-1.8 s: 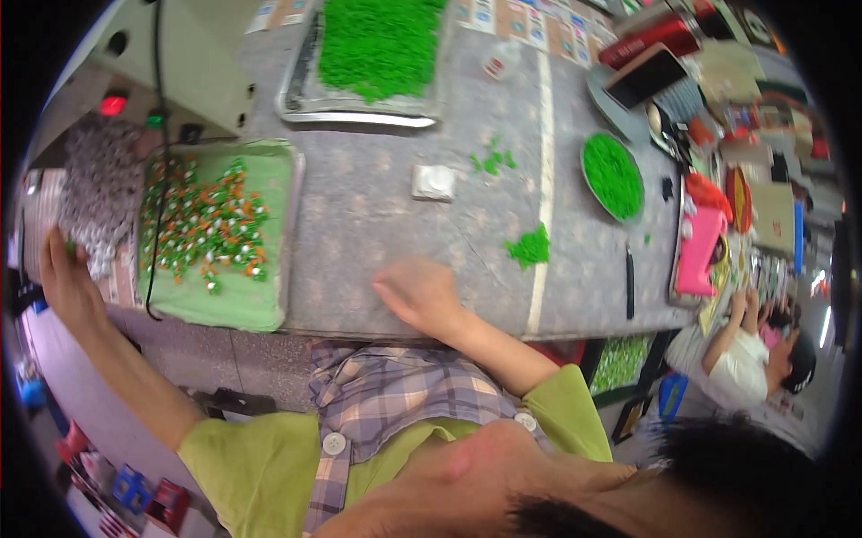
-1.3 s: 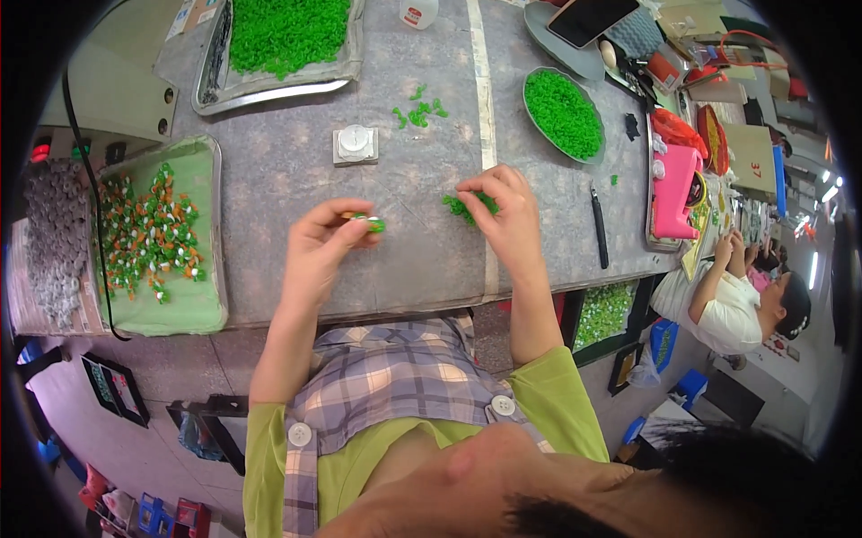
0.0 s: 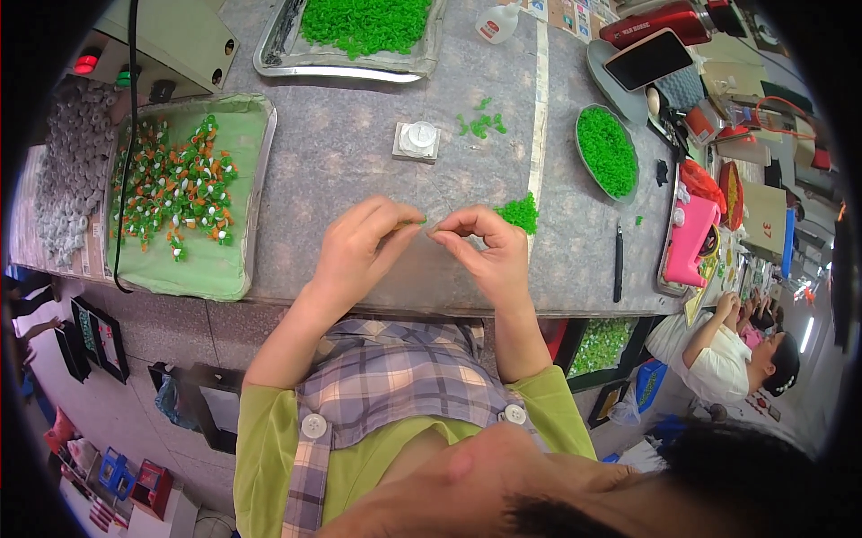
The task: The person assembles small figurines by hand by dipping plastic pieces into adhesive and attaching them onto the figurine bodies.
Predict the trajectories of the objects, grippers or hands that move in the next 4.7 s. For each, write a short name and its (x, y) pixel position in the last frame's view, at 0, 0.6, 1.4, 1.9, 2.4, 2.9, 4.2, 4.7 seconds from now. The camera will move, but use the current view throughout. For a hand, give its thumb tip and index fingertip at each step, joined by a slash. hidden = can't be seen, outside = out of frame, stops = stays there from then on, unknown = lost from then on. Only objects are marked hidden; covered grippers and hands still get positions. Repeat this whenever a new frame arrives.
tiny green plastic piece: (432, 233) (427, 228) (429, 231) (440, 132) (438, 131) (443, 136) (428, 219) hidden
left hand: (413, 229)/(413, 220) (421, 236)/(417, 226) (419, 239)/(420, 227) (404, 234)/(405, 223) (397, 233)/(386, 217) (406, 225)/(397, 205) (410, 226)/(410, 209) (414, 229)/(414, 211)
right hand: (445, 232)/(442, 218) (444, 232)/(433, 214) (439, 228)/(441, 224) (449, 131)/(450, 136) (446, 130)/(448, 134) (451, 138)/(453, 142) (435, 222)/(435, 217) (436, 223)/(436, 220)

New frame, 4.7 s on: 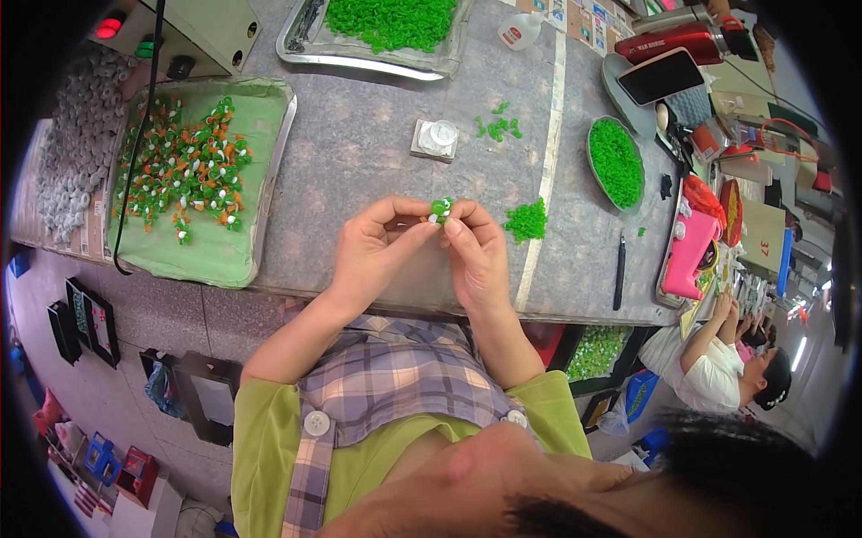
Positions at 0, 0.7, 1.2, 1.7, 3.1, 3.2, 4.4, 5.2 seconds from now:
green, white and orange figurine: (440, 211) (437, 218) (412, 203) (396, 190) (436, 199) (436, 201) (441, 207) (438, 215)
tiny green plastic piece: hidden hidden (466, 159) (454, 134) (445, 210) (443, 211) (444, 216) (441, 224)
left hand: (428, 227)/(428, 208) (426, 213)/(432, 210) (401, 200)/(409, 190) (379, 191)/(387, 185) (435, 217)/(431, 187) (434, 220)/(431, 188) (431, 220)/(430, 202) (430, 226)/(429, 211)
right hand: (451, 222)/(450, 218) (449, 225)/(451, 224) (472, 160)/(472, 161) (461, 132)/(463, 135) (447, 212)/(450, 210) (445, 214)/(450, 210) (444, 220)/(451, 221) (444, 228)/(448, 228)

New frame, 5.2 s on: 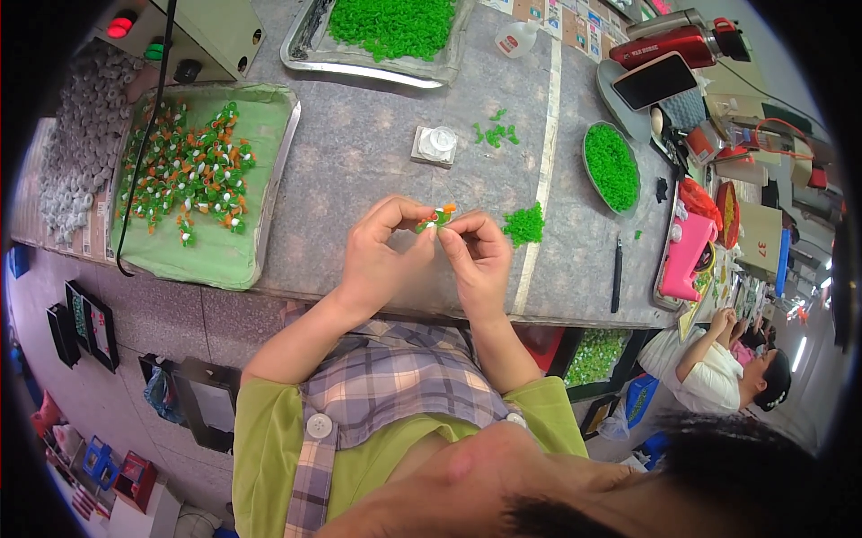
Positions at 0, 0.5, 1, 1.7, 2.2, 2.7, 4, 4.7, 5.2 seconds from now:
green, white and orange figurine: (438, 219) (442, 227) (423, 224) (428, 207) (432, 214) (431, 211) (419, 200) (426, 209) (431, 215)
tiny green plastic piece: hidden hidden hidden hidden (437, 226) (449, 198) (429, 207) (434, 215) (437, 222)
left hand: (430, 230)/(428, 215) (434, 237)/(438, 220) (412, 218)/(424, 214) (412, 212)/(417, 204) (420, 233)/(428, 220) (416, 221)/(420, 208) (416, 220)/(410, 192) (423, 235)/(413, 204) (432, 237)/(423, 207)
right hand: (443, 231)/(448, 231) (458, 218)/(452, 208) (452, 220)/(451, 210) (495, 173)/(502, 169) (446, 233)/(449, 224) (446, 205)/(451, 199) (435, 209)/(446, 204) (435, 218)/(445, 213) (438, 221)/(445, 219)

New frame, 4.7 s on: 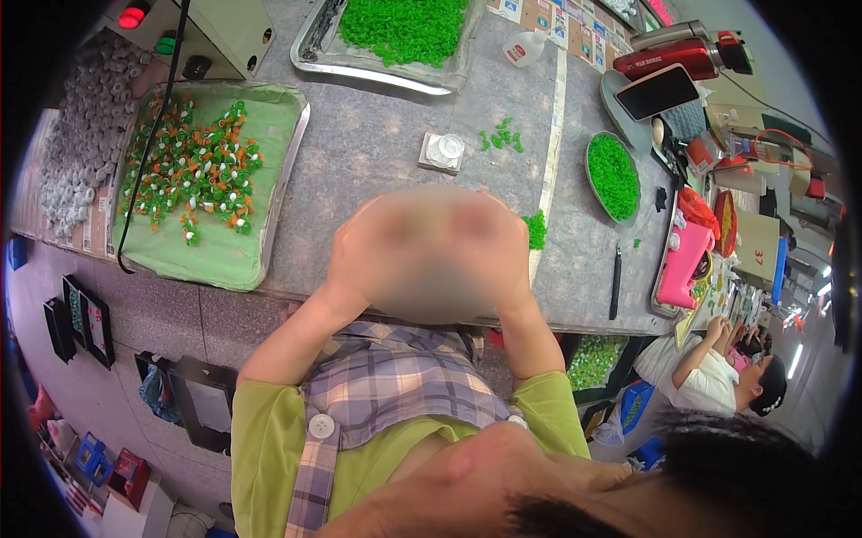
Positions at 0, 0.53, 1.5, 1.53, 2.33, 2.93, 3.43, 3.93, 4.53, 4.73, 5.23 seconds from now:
green, white and orange figurine: hidden hidden hidden hidden hidden hidden hidden hidden (170, 136) (320, 179) (372, 205)
left hand: (429, 240)/(420, 209) (438, 243)/(430, 212) (178, 40)/(182, 26) (183, 33)/(188, 20) (212, 2)/outside (172, 29)/(175, 16) (153, 27)/(158, 18) (188, 112)/(183, 99) (177, 149)/(166, 135) (318, 193)/(317, 164) (427, 247)/(431, 216)

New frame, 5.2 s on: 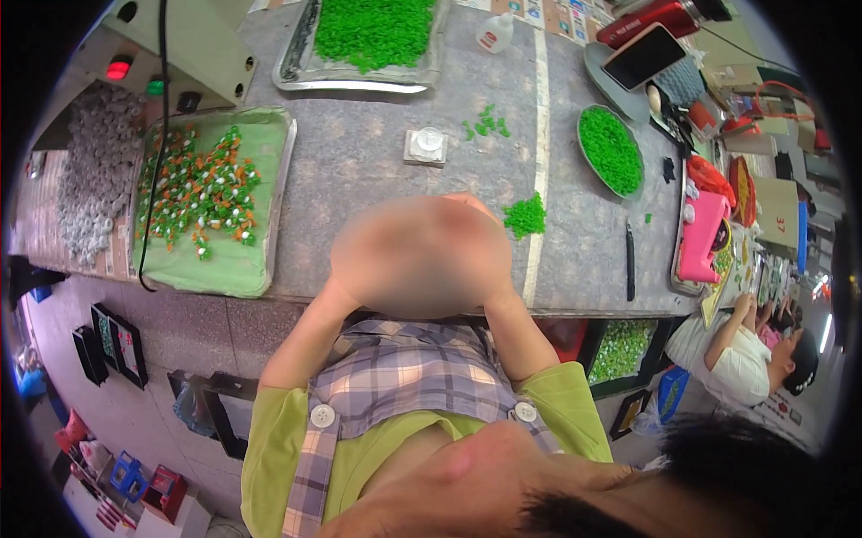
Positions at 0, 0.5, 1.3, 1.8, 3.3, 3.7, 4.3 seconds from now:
green, white and orange figurine: (360, 207) (407, 224) (430, 222) hidden hidden (375, 203) (384, 204)
tiny green plastic piece: hidden hidden (438, 233) (434, 238) (440, 208) (443, 139) (448, 141)
left hand: (419, 241)/(420, 210) (410, 233)/(417, 215) (424, 236)/(431, 228) (427, 241)/(434, 240) (411, 230)/(416, 224) (378, 202)/(375, 168) (377, 203)/(376, 189)
right hand: (433, 221)/(432, 204) (517, 203)/(522, 199) (450, 236)/(458, 225) (443, 243)/(443, 232) (448, 202)/(448, 205) (451, 137)/(452, 143) (456, 142)/(458, 151)

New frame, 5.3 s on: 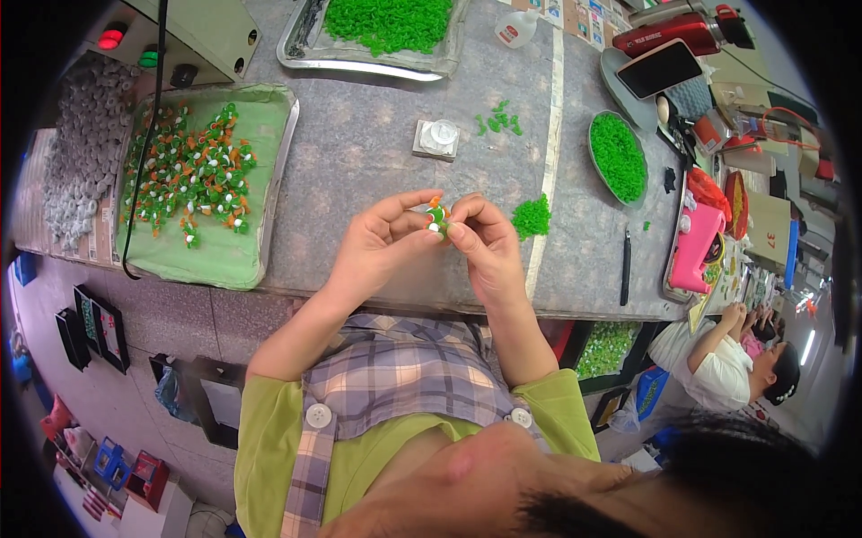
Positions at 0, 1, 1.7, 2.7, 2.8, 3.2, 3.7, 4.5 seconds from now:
green, white and orange figurine: (436, 218) (442, 216) (446, 224) (447, 242) (447, 241) (442, 240) (427, 231) (429, 201)
tiny green plastic piece: (446, 227) (450, 222) (454, 230) (452, 249) (452, 248) (462, 214) (474, 172) (440, 226)
left hand: (434, 235)/(438, 194) (441, 234)/(439, 199) (444, 243)/(445, 206) (440, 249)/(451, 229) (440, 248)/(450, 227) (434, 251)/(445, 232) (420, 238)/(433, 224) (430, 216)/(433, 184)
right hand: (455, 227)/(455, 223) (453, 224)/(457, 224) (457, 230)/(462, 226) (456, 250)/(465, 242) (458, 246)/(468, 242) (460, 244)/(466, 244) (472, 177)/(474, 175) (445, 229)/(450, 221)

